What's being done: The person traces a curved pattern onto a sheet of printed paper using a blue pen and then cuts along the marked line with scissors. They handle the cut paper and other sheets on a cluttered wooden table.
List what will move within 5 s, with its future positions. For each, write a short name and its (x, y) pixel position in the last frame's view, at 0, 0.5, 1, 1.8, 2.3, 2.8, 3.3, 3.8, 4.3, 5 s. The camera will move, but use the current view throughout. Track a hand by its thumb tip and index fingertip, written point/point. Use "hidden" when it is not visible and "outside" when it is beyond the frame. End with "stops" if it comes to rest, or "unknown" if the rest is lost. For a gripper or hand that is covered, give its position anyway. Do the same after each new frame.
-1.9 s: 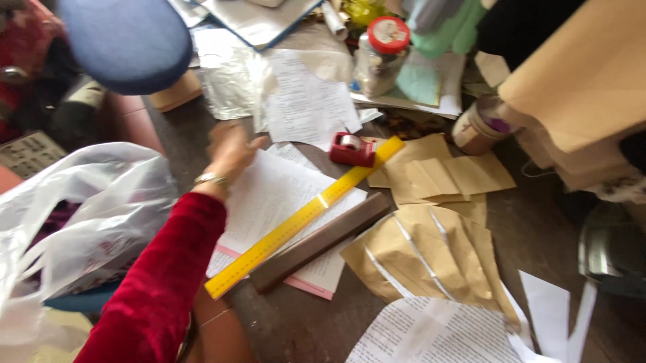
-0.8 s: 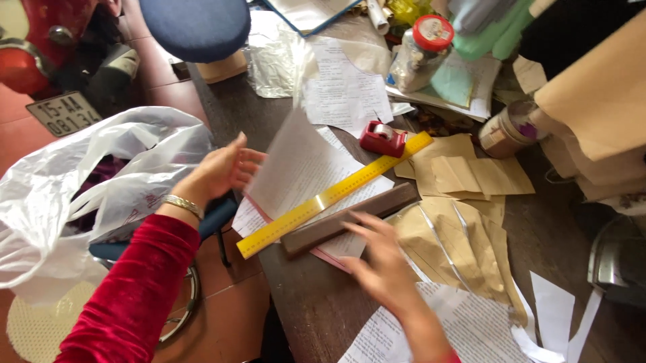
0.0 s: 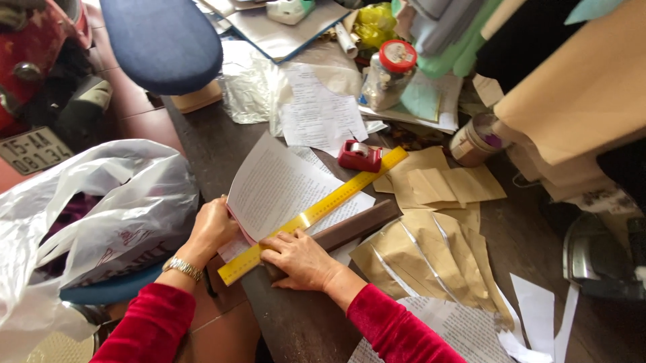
curved printed paper template: (237, 247) (284, 253) (348, 261) outside outside outside outside outside outside outside
printed paper sheet with cut curves: (439, 333) (439, 333) (439, 333) (439, 333) outside outside outside outside outside hidden
yellow ruler: (315, 214) (316, 213) (323, 219) (336, 228) stops
long dark brown bar weight: (338, 234) (328, 232) (323, 226) (316, 216) stops
left hand: (243, 208)/(238, 214) (206, 144)/(203, 149) (320, 291)/(307, 271) outside outside outside/(408, 361) outside outside/(371, 362) outside outside
right hand: (278, 286)/(264, 258) (275, 265)/(266, 236) outside outside outside outside outside outside outside outside

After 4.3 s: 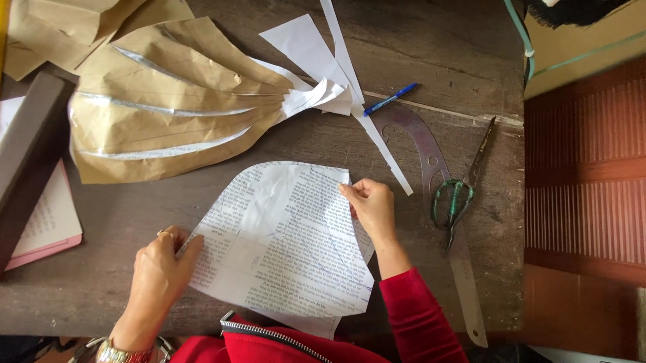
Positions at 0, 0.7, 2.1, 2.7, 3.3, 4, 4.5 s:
curved printed paper template: (285, 240) (287, 245) (303, 226) (297, 226) (297, 233) (300, 227) (301, 236)
left hand: (197, 240)/(185, 259) (199, 241)/(186, 261) (248, 277)/(223, 235) (227, 282)/(209, 246) (225, 284)/(205, 249) (225, 271)/(214, 243) (215, 255)/(216, 237)

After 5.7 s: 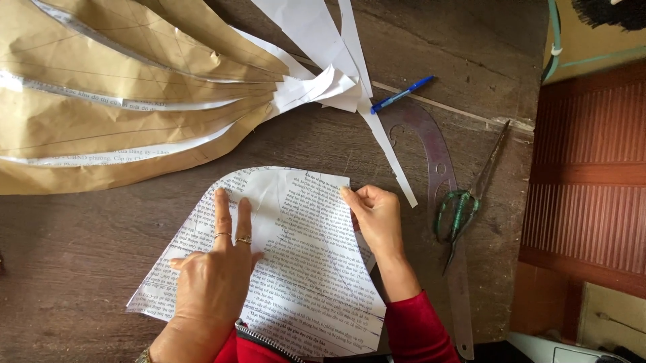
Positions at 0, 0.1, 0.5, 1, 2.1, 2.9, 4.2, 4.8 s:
blue pen: (402, 94) (402, 94) (402, 94) (402, 94) (402, 94) (337, 124) (234, 154) (251, 145)
left hand: (264, 258)/(245, 203) (264, 257)/(249, 202) (286, 273)/(262, 199) (288, 270)/(262, 196) (285, 254)/(265, 200) (286, 257)/(260, 200) (276, 253)/(261, 203) (260, 255)/(259, 202)
right hand: (341, 190)/(351, 211) (342, 190)/(352, 211) (338, 191)/(352, 216) (267, 226)/(254, 194) (278, 224)/(263, 192) (294, 143)/(296, 138) (206, 184)/(200, 180) (224, 169)/(216, 167)

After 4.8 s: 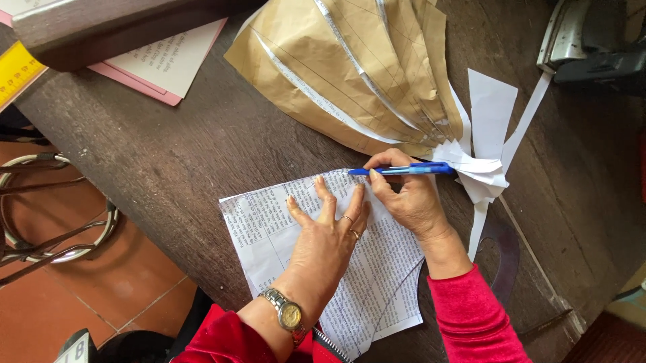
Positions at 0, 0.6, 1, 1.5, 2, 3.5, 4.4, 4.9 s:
blue pen: (402, 169) (393, 173) (390, 176) (395, 176) (407, 181) (432, 202) (446, 217) (439, 215)
left hand: (330, 250)/(362, 211) (338, 247)/(365, 208) (343, 270)/(364, 210) (343, 270)/(366, 205) (340, 270)/(363, 207) (340, 256)/(376, 212) (350, 235)/(381, 215) (357, 231)/(386, 212)
right hand: (372, 170)/(368, 164) (364, 172)/(362, 166) (362, 174)/(359, 170) (365, 175)/(362, 169) (377, 177)/(374, 173) (405, 194)/(402, 190) (418, 206)/(415, 200) (416, 205)/(414, 200)

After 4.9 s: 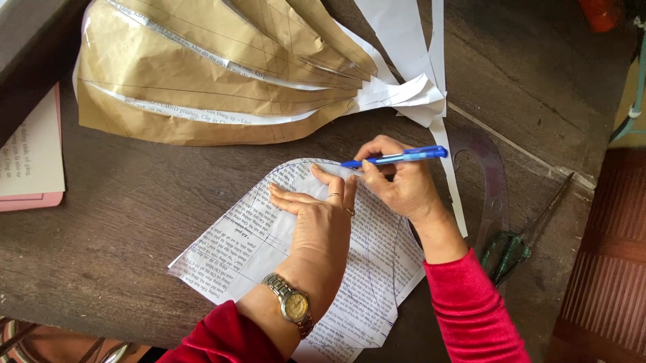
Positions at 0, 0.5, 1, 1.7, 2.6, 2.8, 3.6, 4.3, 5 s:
curved printed paper template: (297, 257) (297, 257) (297, 257) (297, 257) (297, 257) (297, 257) (330, 250) (334, 245) (334, 246)
blue pen: (395, 158) (414, 166) (419, 168) (434, 169) (429, 198) (430, 200) (445, 206) (439, 203) (436, 200)
left hand: (328, 215)/(347, 181) (327, 216)/(352, 184) (328, 215)/(356, 185) (326, 217)/(355, 187) (335, 262)/(347, 188) (336, 261)/(347, 186) (335, 208)/(334, 170) (342, 192)/(344, 190) (348, 199)/(343, 193)
right hand: (366, 163)/(362, 158) (382, 170)/(376, 167) (385, 172)/(382, 169) (401, 173)/(398, 175) (399, 183)/(396, 179) (402, 185)/(396, 183) (417, 190)/(408, 186) (409, 190)/(403, 186) (403, 189)/(399, 186)

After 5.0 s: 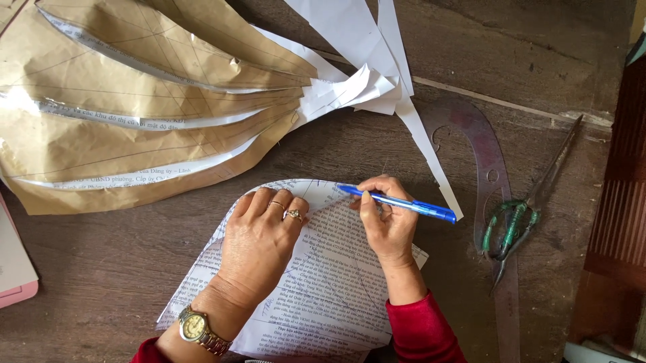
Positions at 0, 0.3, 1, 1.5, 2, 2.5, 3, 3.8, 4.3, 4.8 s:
curved printed paper template: (291, 277) (304, 294) outside outside outside hidden hidden hidden hidden hidden
printed paper sheet with cut curves: (308, 194) (308, 194) (308, 194) (296, 273) (261, 275) (264, 286) stops
blue pen: (398, 202) (433, 197) (378, 156) stops
green-handled scissors: (525, 207) (525, 207) (525, 207) (535, 217) (576, 203) (490, 268) (464, 261) (484, 259) (503, 278) (489, 300)
left hand: (306, 217)/(298, 212) (294, 230)/(290, 231) outside (270, 337)/(266, 294) (204, 320)/(224, 283) (235, 300)/(219, 298) (241, 300)/(219, 281) (237, 298)/(220, 282) (241, 296)/(224, 276) (241, 296)/(224, 274)
right hand: (363, 193)/(359, 189) (409, 180)/(399, 169) (460, 184)/(479, 162) (515, 242)/(541, 226) (557, 237)/(595, 206) (510, 292)/(498, 288) (489, 260)/(461, 284) (517, 265)/(485, 284) (540, 263)/(502, 309) (527, 291)/(493, 328)

